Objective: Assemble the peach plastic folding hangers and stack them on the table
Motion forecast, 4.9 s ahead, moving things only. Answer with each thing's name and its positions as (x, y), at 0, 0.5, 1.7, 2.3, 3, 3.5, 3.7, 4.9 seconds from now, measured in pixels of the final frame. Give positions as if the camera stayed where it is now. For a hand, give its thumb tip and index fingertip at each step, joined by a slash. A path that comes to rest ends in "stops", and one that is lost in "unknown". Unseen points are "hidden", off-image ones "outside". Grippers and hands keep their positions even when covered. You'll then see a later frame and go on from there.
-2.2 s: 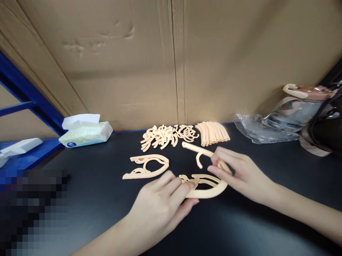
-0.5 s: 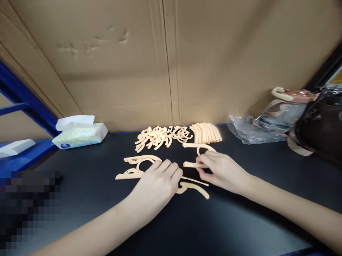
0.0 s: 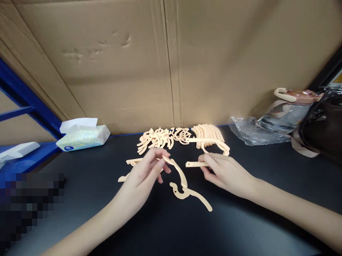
peach folding hanger body with hook: (209, 151) (207, 156) (206, 166) (206, 167) (205, 173) (204, 175) (205, 176) (208, 180)
curved peach hanger clip: (175, 168) (157, 161) (173, 189) (174, 191) (180, 192) (176, 197) (176, 196) (172, 187)
left hand: (165, 159)/(169, 159) (163, 159)/(161, 149) (170, 192)/(167, 202) (184, 194)/(172, 199) (180, 197)/(168, 197) (183, 206)/(173, 200) (185, 213)/(170, 206) (179, 207)/(175, 205)
right hand: (207, 165)/(202, 168) (199, 172)/(200, 174) (198, 190)/(187, 180) (197, 194)/(187, 186) (197, 199)/(188, 198) (197, 202)/(186, 199) (198, 204)/(185, 198) (203, 163)/(199, 166)

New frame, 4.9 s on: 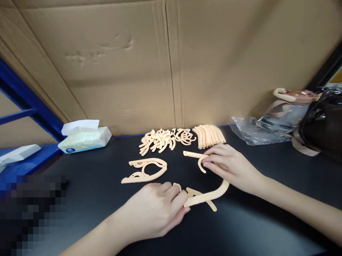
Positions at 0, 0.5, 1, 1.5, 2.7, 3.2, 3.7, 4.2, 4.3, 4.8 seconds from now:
peach folding hanger body with hook: (213, 179) (211, 173) (208, 182) (209, 183) (189, 200) (171, 182) (166, 197) (167, 197) (167, 196) (175, 193)
curved peach hanger clip: (177, 188) (189, 172) (190, 186) (192, 205) (182, 181) (173, 152) (186, 177) (186, 177) (185, 174) (192, 172)
curved peach hanger clip: (198, 193) (198, 193) (198, 193) (198, 193) (198, 193) (198, 193) (212, 183) (207, 174) (207, 172) (212, 169)
left hand: (184, 207)/(180, 205) (177, 189)/(187, 188) (189, 215)/(186, 202) (187, 218)/(195, 216) (182, 191)/(179, 158) (163, 167)/(168, 149) (178, 180)/(180, 172) (181, 188)/(183, 189) (179, 192)/(184, 189) (176, 241)/(185, 214)
right hand: (208, 163)/(204, 166) (211, 155)/(204, 155) (211, 160)/(203, 160) (211, 166)/(201, 166) (201, 205)/(185, 184) (202, 206)/(187, 198) (201, 186)/(203, 179) (207, 174)/(210, 178) (209, 173)/(211, 176) (214, 171)/(217, 175)

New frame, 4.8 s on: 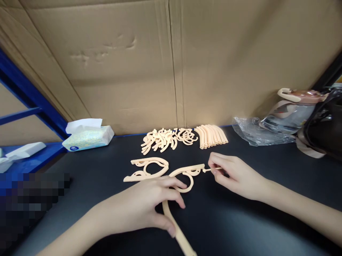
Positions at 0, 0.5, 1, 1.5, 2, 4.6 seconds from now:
peach folding hanger body with hook: (176, 192) (180, 186) (183, 181) (183, 180) (184, 182) (186, 191)
curved peach hanger clip: (193, 172) (187, 173) (187, 168) (184, 166) (187, 170) (189, 181)
curved peach hanger clip: (214, 169) (207, 165) (210, 171) (210, 174) (209, 176) (205, 179)
left hand: (178, 239)/(186, 213) (189, 205)/(183, 203) (193, 199)/(180, 197) (189, 194)/(190, 193) (191, 195)/(190, 194) (192, 211)/(190, 207)
right hand: (216, 171)/(219, 175) (209, 164)/(205, 170) (207, 173)/(212, 182) (202, 178)/(215, 186) (203, 178)/(215, 187) unknown

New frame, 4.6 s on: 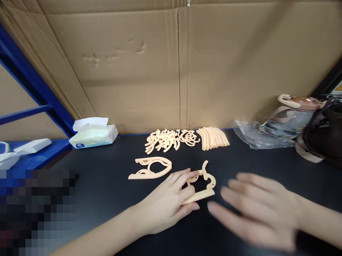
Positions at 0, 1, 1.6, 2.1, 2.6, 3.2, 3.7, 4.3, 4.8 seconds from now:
peach folding hanger body with hook: (190, 188) (186, 190) (183, 193) (177, 189) (178, 187) (176, 182) (185, 187) (186, 187) (186, 201)
curved peach hanger clip: (193, 178) (189, 172) (187, 169) (171, 157) (171, 155) (171, 153) (192, 171) (186, 166) (190, 171)
curved peach hanger clip: (208, 177) (203, 183) (199, 188) (196, 188) (195, 193) (200, 193) (200, 184) (198, 175) (217, 223)
left hand: (196, 207)/(194, 203) (199, 203)/(190, 195) (179, 192)/(192, 186) (175, 175)/(180, 165) (172, 165)/(177, 162) (171, 162)/(175, 148) (182, 178)/(190, 161) (189, 171)/(186, 160) (192, 174)/(190, 166)

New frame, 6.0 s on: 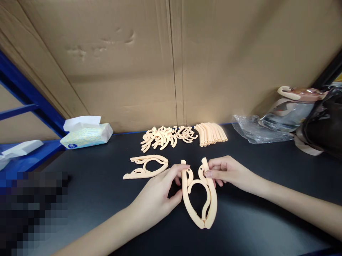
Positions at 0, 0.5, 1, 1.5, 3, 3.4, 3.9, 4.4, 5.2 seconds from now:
peach folding hanger body with hook: (199, 196) (208, 202) (214, 212) (216, 216) (191, 179) (189, 191) (155, 160) (149, 164) (150, 164)
curved peach hanger clip: (189, 178) (191, 194) (193, 209) (194, 213) (178, 186) (182, 199) (144, 167) (139, 170) (139, 170)
curved peach hanger clip: (203, 175) (200, 181) (203, 193) (205, 196) (180, 170) (165, 162) (148, 154) (144, 159) (143, 159)
left hand: (180, 189)/(190, 170) (191, 204)/(191, 194) (203, 234)/(205, 188) (205, 230)/(206, 190) (193, 197)/(187, 163) (193, 210)/(195, 174) (156, 174)/(160, 141) (148, 175)/(153, 149) (147, 178)/(151, 149)
right hand: (204, 176)/(205, 181) (204, 184)/(193, 173) (204, 216)/(192, 187) (204, 218)/(188, 182) (205, 181)/(200, 185) (203, 197)/(197, 196) (204, 170)/(198, 177) (203, 181)/(199, 185) (204, 184)/(199, 189)

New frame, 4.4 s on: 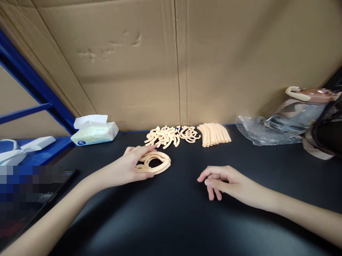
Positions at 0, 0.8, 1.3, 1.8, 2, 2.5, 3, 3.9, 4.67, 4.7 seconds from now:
left hand: (151, 172)/(156, 147) (150, 176)/(155, 147) (134, 175)/(145, 145) (135, 174)/(144, 146) (134, 174)/(144, 145) (134, 172)/(144, 144) stops

